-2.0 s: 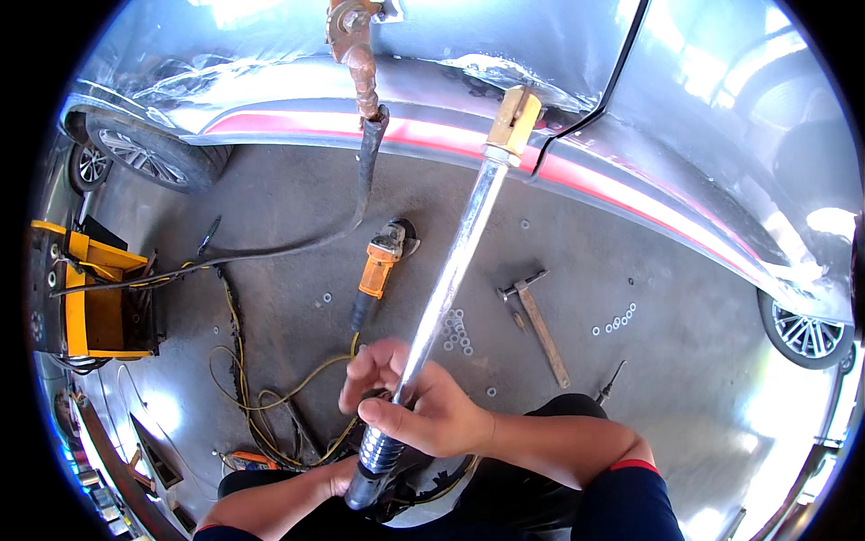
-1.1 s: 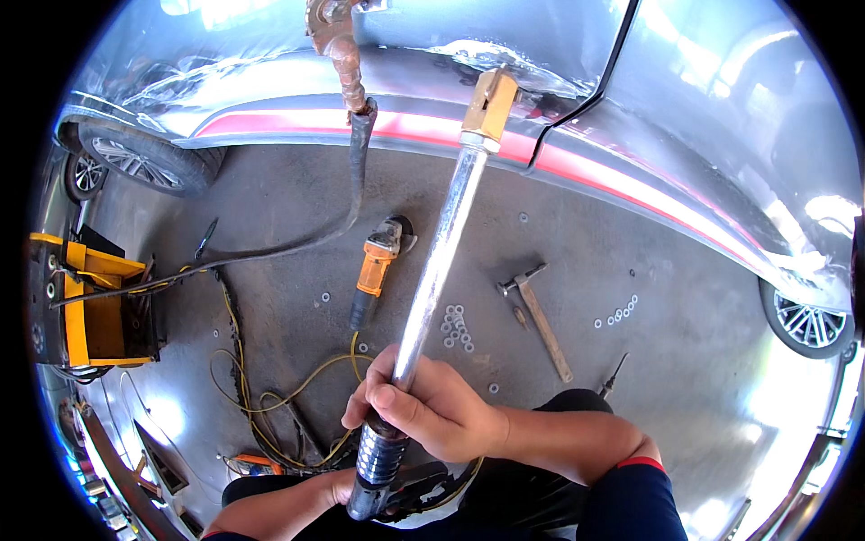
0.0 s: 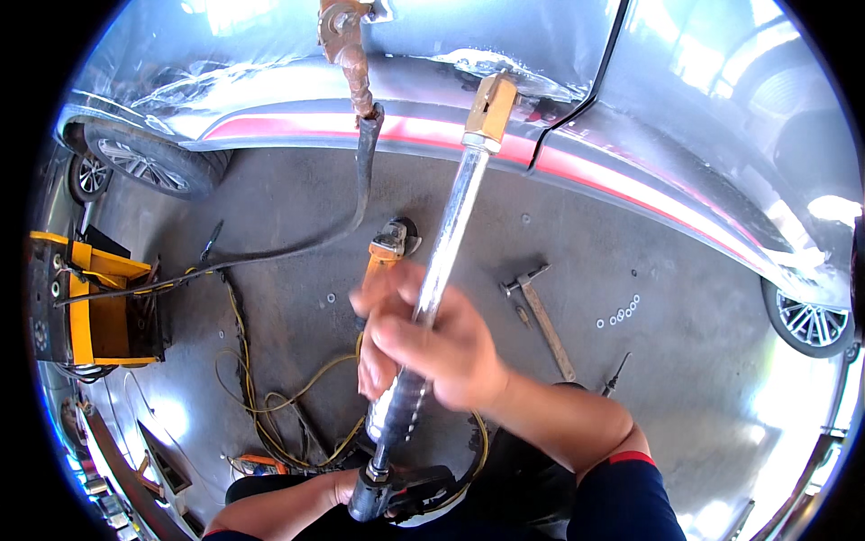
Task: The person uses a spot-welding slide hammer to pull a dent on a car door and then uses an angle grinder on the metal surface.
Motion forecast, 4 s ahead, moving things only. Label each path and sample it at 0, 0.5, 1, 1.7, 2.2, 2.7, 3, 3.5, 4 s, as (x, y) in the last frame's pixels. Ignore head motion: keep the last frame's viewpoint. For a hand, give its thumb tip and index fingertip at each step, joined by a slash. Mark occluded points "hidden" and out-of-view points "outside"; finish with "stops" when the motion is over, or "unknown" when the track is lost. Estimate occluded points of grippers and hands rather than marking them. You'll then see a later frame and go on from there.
left hand: (399, 487)/(417, 491) (395, 484)/(413, 487) (364, 432)/(367, 416) (409, 480)/(427, 468) (405, 485)/(427, 475) (398, 483)/(422, 483) (399, 485)/(418, 481) (400, 474)/(411, 467) (396, 485)/(414, 481)
right hand: (375, 343)/(357, 314) (365, 380)/(357, 361) (379, 393)/(381, 361) (388, 396)/(386, 387) (384, 400)/(380, 388) (365, 372)/(356, 327) (361, 407)/(356, 380) (379, 390)/(373, 395) (367, 394)/(360, 387)

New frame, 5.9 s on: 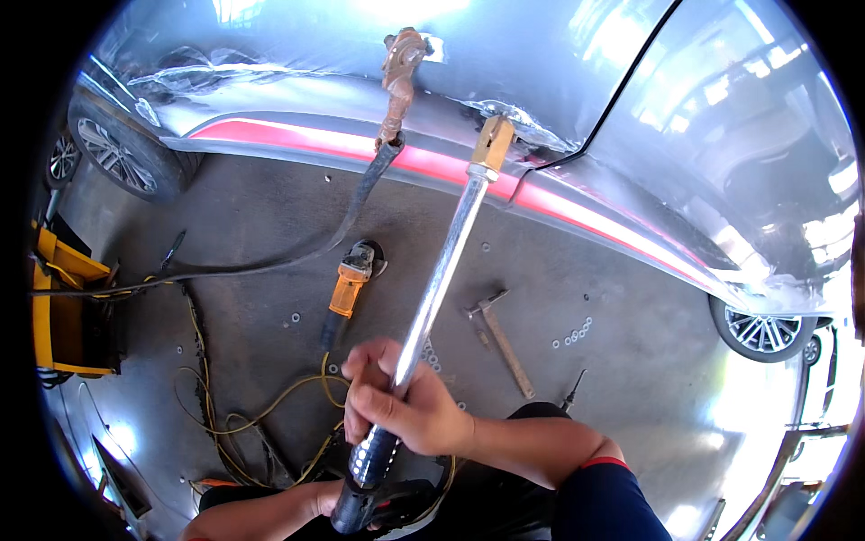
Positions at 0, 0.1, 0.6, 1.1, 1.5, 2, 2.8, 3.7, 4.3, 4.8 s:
chrome spot-welding slide hammer with brass tip: (423, 322) (421, 323) (430, 315) (413, 317) (410, 318) (410, 317) (400, 316) (424, 312) (430, 307) (433, 307)
left hand: (377, 503)/(394, 508) (379, 498)/(395, 504) (355, 453)/(363, 439) (379, 492)/(397, 488) (381, 497)/(404, 496) (379, 499)/(401, 499) (371, 498)/(394, 501) (362, 454)/(362, 440) (358, 448)/(353, 429) (361, 450)/(355, 431)
right hand: (367, 393)/(355, 370) (374, 365)/(361, 334) (374, 387)/(364, 367) (377, 387)/(366, 398) (374, 391)/(364, 401) (373, 393)/(366, 403) (354, 399)/(349, 382) (397, 379)/(387, 393) (412, 363)/(401, 386) (408, 364)/(398, 387)

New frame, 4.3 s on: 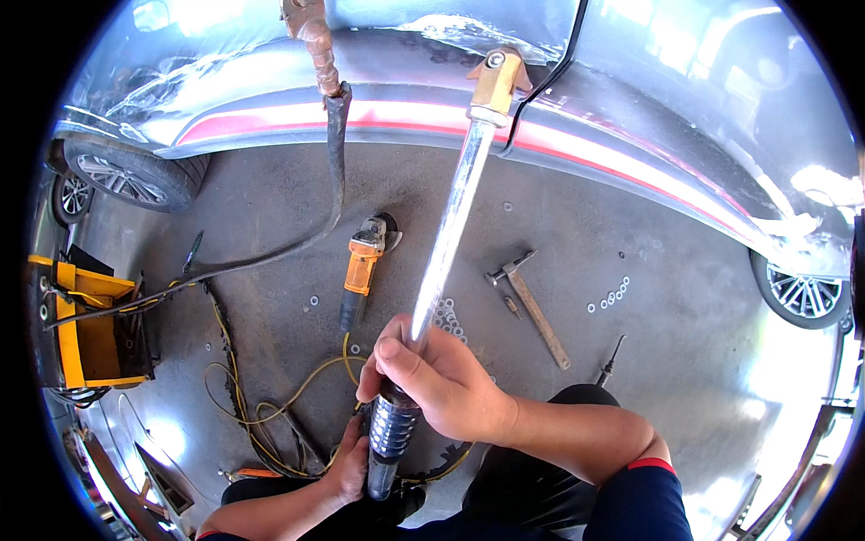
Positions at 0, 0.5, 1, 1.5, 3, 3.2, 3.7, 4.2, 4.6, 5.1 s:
chrome spot-welding slide hammer with brass tip: (435, 276) (438, 276) (446, 283) (446, 283) (444, 283) (448, 283) stops
left hand: (374, 432)/(372, 412) (377, 435)/(375, 414) (380, 434)/(381, 423) (377, 438)/(379, 424) (384, 442)/(389, 428) (383, 441)/(383, 426) (387, 442)/(386, 423) (390, 445)/(392, 428) stops
right hand: (388, 346)/(386, 371) (386, 347)/(384, 372) (371, 334)/(369, 318) (371, 352)/(360, 316) (394, 391)/(398, 366) (395, 385)/(400, 362) (394, 386)/(400, 366) (393, 385)/(399, 366) (394, 384)/(397, 364) (386, 336)/(381, 312)

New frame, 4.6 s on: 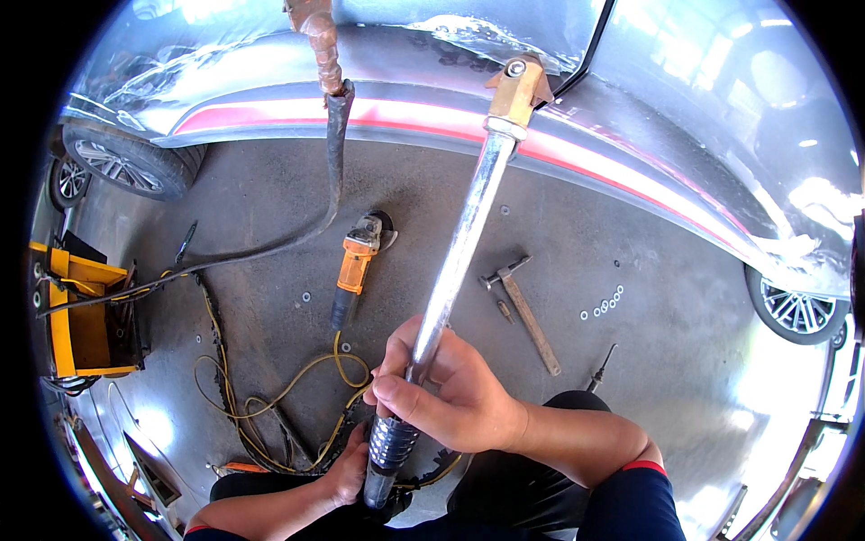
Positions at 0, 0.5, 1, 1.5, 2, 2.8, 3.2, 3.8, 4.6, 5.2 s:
chrome spot-welding slide hammer with brass tip: (447, 283) (451, 289) (448, 289) (425, 276) (427, 298) (441, 286) (443, 287) (445, 288) (445, 288) (429, 296)
left hand: (379, 444)/(381, 430) (376, 444)/(384, 430) (378, 438)/(381, 425) (345, 417)/(353, 404) (388, 460)/(397, 451) (381, 442)/(383, 430) (381, 442)/(384, 429) (391, 447)/(393, 435) (374, 441)/(375, 420) (374, 459)/(378, 446)
right hand: (388, 392)/(391, 372) (381, 344)/(377, 319) (381, 370)/(374, 330) (369, 397)/(369, 331) (385, 399)/(381, 373) (402, 371)/(395, 375) (403, 370)/(393, 374) (403, 375)/(397, 379) (375, 405)/(372, 352) (375, 405)/(379, 362)

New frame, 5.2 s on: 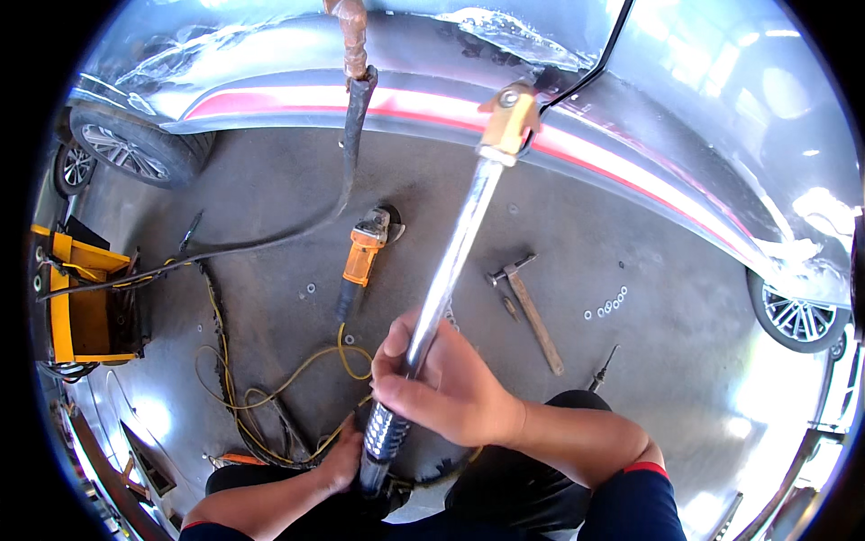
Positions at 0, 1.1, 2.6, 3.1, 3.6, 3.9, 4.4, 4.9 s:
chrome spot-welding slide hammer with brass tip: (441, 288) (459, 274) (448, 275) (449, 273) (453, 270) (450, 267) (423, 276) (439, 271)
left hand: (376, 452)/(381, 440) (369, 420)/(375, 395) (378, 427)/(382, 417) (380, 424)/(386, 412) (367, 413)/(379, 409) (353, 413)/(360, 397) (387, 456)/(394, 449) (367, 422)/(377, 413)
right hand: (389, 391)/(395, 347) (388, 366)/(390, 337) (389, 364)/(395, 357) (389, 360)/(396, 356) (377, 328)/(378, 288) (362, 371)/(362, 334) (370, 395)/(372, 363) (379, 364)/(382, 352)

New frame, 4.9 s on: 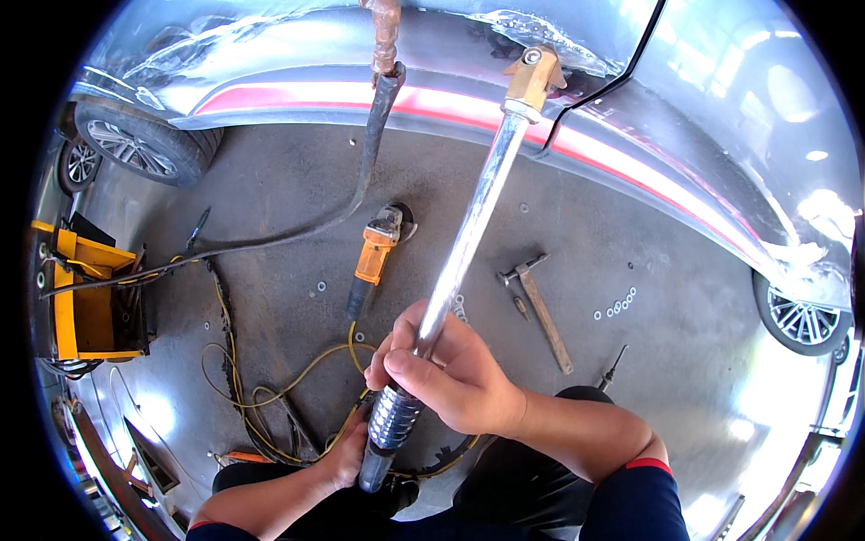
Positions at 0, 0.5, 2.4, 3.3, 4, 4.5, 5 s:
chrome spot-welding slide hammer with brass tip: (451, 270) (453, 271) (426, 278) (448, 268) (446, 270) (448, 265) (428, 282)
left hand: (376, 423)/(386, 413) (378, 426)/(387, 418) (386, 459)/(395, 454) (373, 422)/(383, 412) (379, 420)/(392, 414) (363, 414)/(368, 400) (385, 448)/(394, 445)
right hand: (396, 365)/(398, 353) (397, 365)/(402, 359) (379, 395)/(378, 356) (390, 368)/(395, 352) (372, 351)/(373, 318) (372, 366)/(375, 332) (376, 386)/(381, 357)

